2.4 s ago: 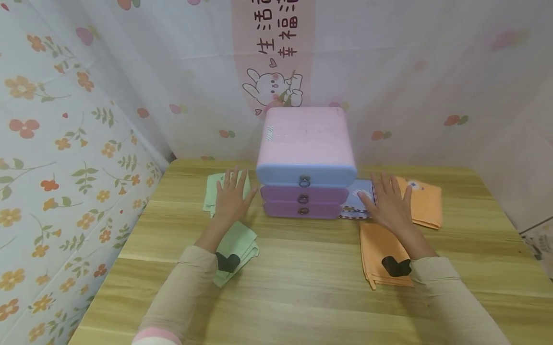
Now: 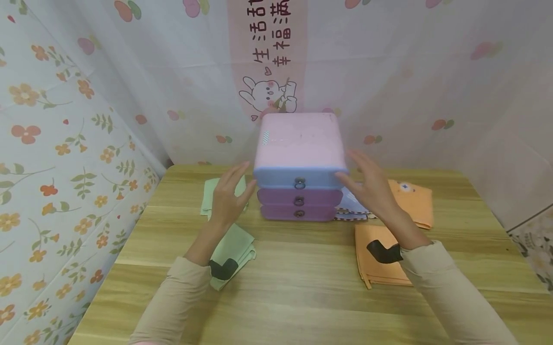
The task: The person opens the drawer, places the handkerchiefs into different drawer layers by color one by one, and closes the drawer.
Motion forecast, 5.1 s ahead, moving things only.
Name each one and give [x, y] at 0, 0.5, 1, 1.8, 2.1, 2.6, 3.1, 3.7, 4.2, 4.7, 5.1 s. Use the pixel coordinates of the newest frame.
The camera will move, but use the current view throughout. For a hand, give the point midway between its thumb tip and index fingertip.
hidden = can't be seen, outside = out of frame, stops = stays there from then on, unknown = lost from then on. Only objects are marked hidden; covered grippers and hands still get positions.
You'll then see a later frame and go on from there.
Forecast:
left hand: [254, 172] [261, 173] [268, 175] [290, 191] [295, 194] [298, 191] [301, 189] [305, 188] [305, 188] [302, 188] [301, 189]
right hand: [346, 162] [333, 167] stops

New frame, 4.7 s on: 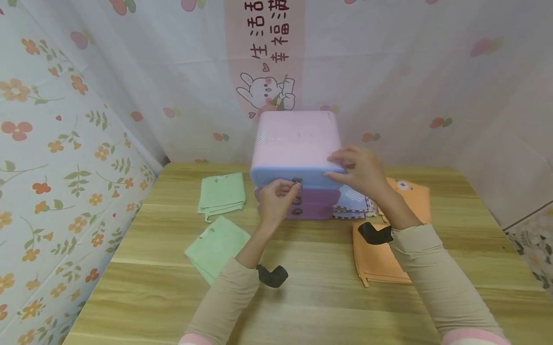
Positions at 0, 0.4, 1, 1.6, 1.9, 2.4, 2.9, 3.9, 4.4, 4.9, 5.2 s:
blue plastic drawer: [297, 177] [297, 177] [297, 179] [297, 182] [298, 183] [298, 188] [298, 196] [300, 215] stops
left hand: [301, 186] [299, 187] [298, 190] [297, 194] [297, 196] [297, 202] [299, 214] [304, 237] [302, 239] stops

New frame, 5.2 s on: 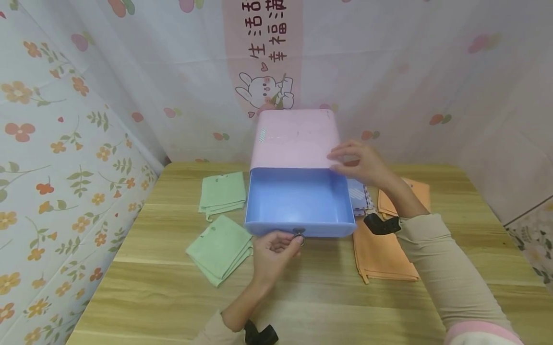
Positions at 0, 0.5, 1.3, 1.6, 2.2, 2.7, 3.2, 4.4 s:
left hand: [302, 241] [299, 243] [246, 232] [219, 218] [209, 214] [208, 221] [211, 231] [213, 234]

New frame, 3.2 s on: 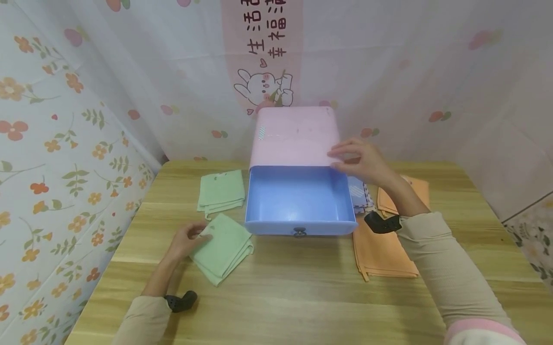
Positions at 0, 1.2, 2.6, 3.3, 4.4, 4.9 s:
folded green handkerchief: [221, 247] [220, 247] [219, 244] [216, 239] [193, 220] [186, 207]
left hand: [210, 230] [212, 233] [210, 231] [210, 233] [184, 211] [179, 197]

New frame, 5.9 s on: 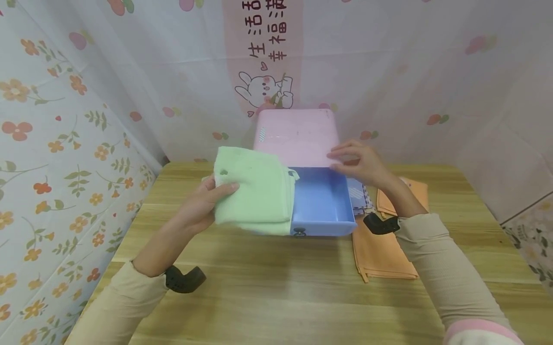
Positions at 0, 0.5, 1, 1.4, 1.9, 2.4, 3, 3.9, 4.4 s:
folded green handkerchief: [255, 190] [274, 192] [281, 194] [288, 194] [293, 192] [297, 194] [301, 195] stops
left hand: [242, 180] [264, 180] [274, 180] [279, 186] [281, 195] [282, 195] [284, 197] [279, 176] [276, 177]

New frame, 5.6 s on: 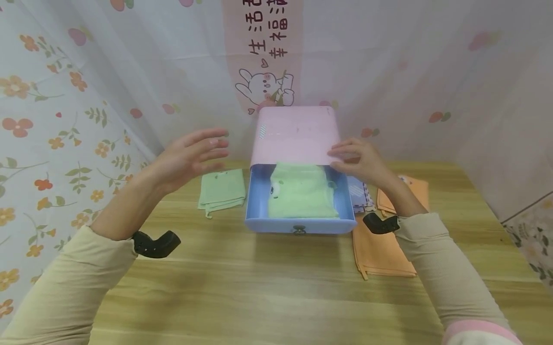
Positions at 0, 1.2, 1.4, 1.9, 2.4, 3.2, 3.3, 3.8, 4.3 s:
left hand: [226, 137] [199, 177] [200, 182] [202, 189] [203, 194] [205, 199] stops

